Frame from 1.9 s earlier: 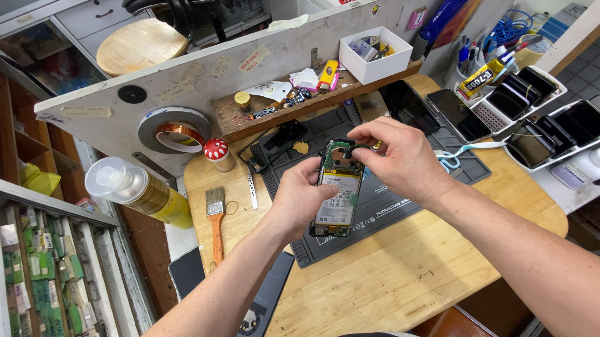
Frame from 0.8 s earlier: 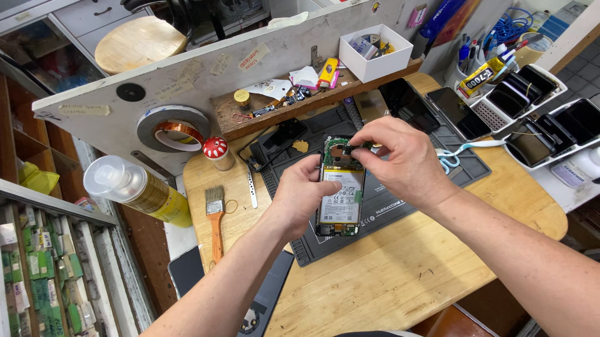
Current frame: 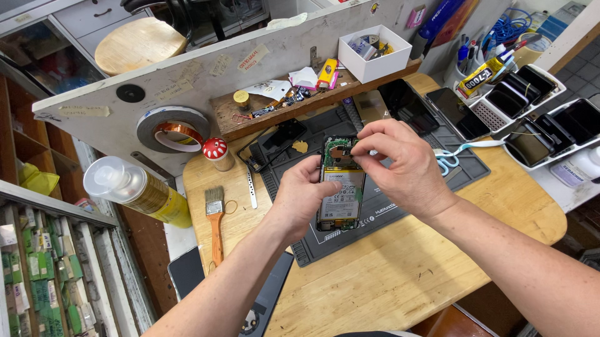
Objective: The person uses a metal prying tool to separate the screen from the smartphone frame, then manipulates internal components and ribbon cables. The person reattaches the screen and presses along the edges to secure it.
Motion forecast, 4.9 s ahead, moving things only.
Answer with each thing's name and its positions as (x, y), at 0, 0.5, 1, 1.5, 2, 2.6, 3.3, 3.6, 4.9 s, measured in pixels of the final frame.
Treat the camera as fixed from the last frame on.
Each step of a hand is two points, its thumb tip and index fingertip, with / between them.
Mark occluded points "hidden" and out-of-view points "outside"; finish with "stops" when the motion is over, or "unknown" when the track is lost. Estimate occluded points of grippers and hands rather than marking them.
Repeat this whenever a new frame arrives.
opened smartphone with exposed battery: (341, 183) (335, 170) (336, 161) (337, 163) (336, 163) (338, 163) (347, 199) (358, 205) (342, 211)
left hand: (340, 186)/(343, 165) (332, 181)/(333, 162) (331, 172)/(330, 159) (327, 173)/(330, 160) (327, 170)/(328, 159) (326, 172)/(330, 161) (342, 191)/(346, 173) (335, 157)/(348, 167) (334, 156)/(343, 168)
right hand: (360, 158)/(357, 153) (359, 163)/(361, 157) (360, 176)/(359, 172) (359, 183)/(358, 178) (357, 185)/(356, 178) (348, 191)/(337, 170) (364, 153)/(361, 133) (360, 153)/(353, 147) (354, 160)/(350, 157)

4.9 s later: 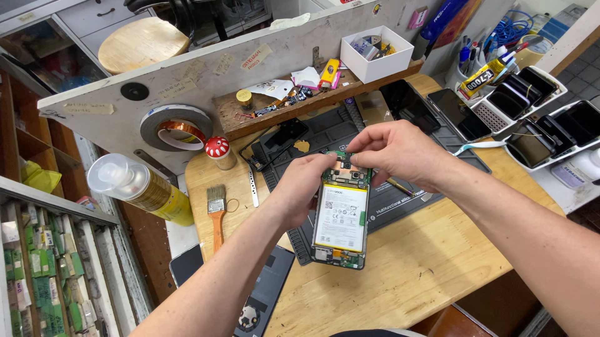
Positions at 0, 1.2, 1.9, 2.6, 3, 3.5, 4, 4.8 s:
opened smartphone with exposed battery: (342, 211) (341, 211) (343, 201) (336, 203) (341, 203) (337, 198) (337, 204) (339, 204)
left hand: (334, 155)/(344, 168) (344, 160)/(349, 167) (334, 162)/(335, 163) (334, 170)/(318, 166) (333, 198)/(320, 189) (331, 203)/(324, 179) (333, 208)/(319, 186) (337, 211)/(321, 189)
right hand: (354, 160)/(351, 157) (353, 162)/(350, 160) (358, 156)/(354, 158) (356, 193)/(354, 165) (358, 195)/(357, 168) (347, 200)/(346, 180) (354, 185)/(357, 170) (353, 185)/(345, 158)

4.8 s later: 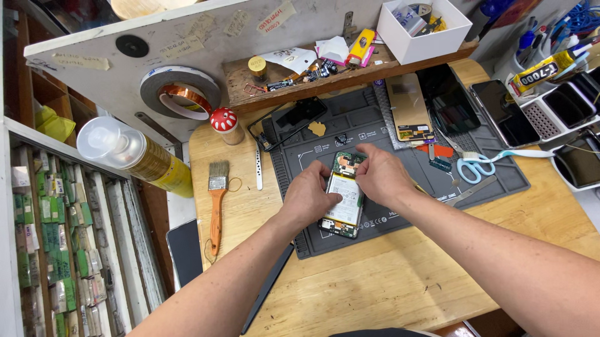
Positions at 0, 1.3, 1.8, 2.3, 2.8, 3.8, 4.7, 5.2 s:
right hand: (362, 177)/(358, 146) (352, 193)/(358, 181) (354, 178)/(358, 156) (351, 179)/(351, 156) (347, 194)/(348, 174) (377, 181)/(376, 167) (360, 181)/(362, 177) (361, 179)/(364, 177)

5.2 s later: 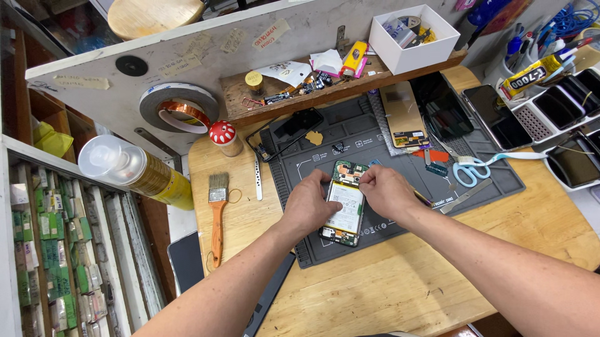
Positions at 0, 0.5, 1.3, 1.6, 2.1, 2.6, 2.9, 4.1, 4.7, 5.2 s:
opened smartphone with exposed battery: (345, 202) (346, 202) (346, 202) (345, 203) (347, 204) (350, 204) (349, 202) (363, 186) (358, 180) (374, 179)
left hand: (341, 211)/(328, 181) (342, 209)/(327, 180) (341, 209)/(328, 180) (340, 209)/(327, 181) (342, 211)/(329, 181) (349, 200)/(323, 188) (352, 199)/(322, 182) (332, 134)/(335, 140) (326, 132)/(329, 131) (342, 128)/(344, 128)
right hand: (361, 186)/(365, 184) (360, 182)/(367, 183) (365, 181)/(369, 181) (363, 182)/(370, 182) (364, 186)/(370, 184) (363, 185)/(368, 184) (361, 185)/(368, 183) (369, 148)/(357, 156) (373, 147)/(357, 146) (383, 136)/(371, 142)

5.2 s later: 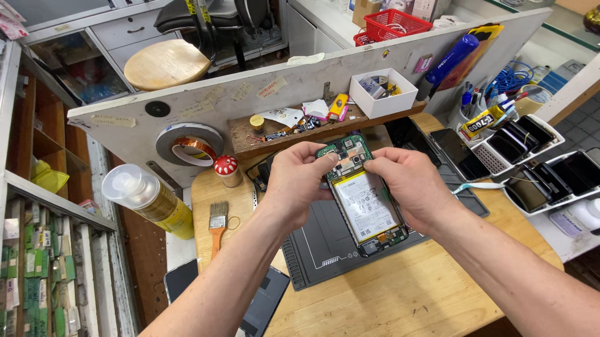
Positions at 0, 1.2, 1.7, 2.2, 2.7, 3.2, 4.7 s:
opened smartphone with exposed battery: (362, 196) (325, 179) (322, 182) (327, 180) stops
left hand: (335, 154)/(336, 155) (292, 148)/(299, 146) (290, 151)/(295, 149) (294, 150)/(301, 147) stops
right hand: (367, 161)/(358, 166) (370, 200)/(361, 193) (367, 199)/(361, 185) (367, 194)/(362, 194) (371, 201)/(369, 198) (369, 204)/(365, 199) (377, 190)/(369, 194)

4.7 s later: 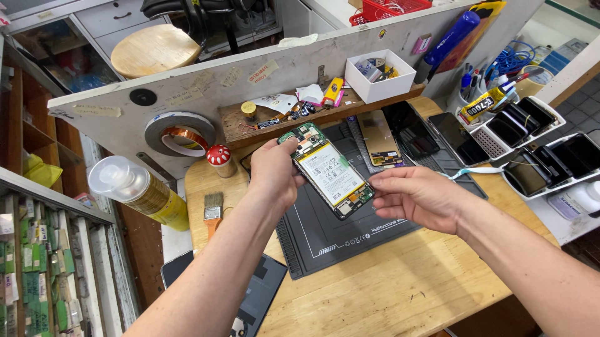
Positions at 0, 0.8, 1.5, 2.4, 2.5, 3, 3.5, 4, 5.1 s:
opened smartphone with exposed battery: (327, 171) (328, 167) (328, 169) (328, 171) (327, 172) (328, 173) (331, 172) (355, 183) (353, 161)
left hand: (292, 138)/(299, 137) (291, 135)/(300, 136) (293, 136)/(301, 137) (297, 138)/(303, 138) (297, 139)/(305, 138) (299, 135)/(306, 137) (301, 138)/(308, 137) (331, 143)/(339, 141) (319, 149)/(315, 124)
right hand: (378, 179)/(369, 183) (386, 177)/(373, 178) (380, 183)/(371, 182) (370, 192)/(364, 189) (368, 193)/(364, 192) (368, 196)/(363, 195) (379, 182)/(365, 180) (366, 151)/(360, 149) (362, 192)/(354, 137)

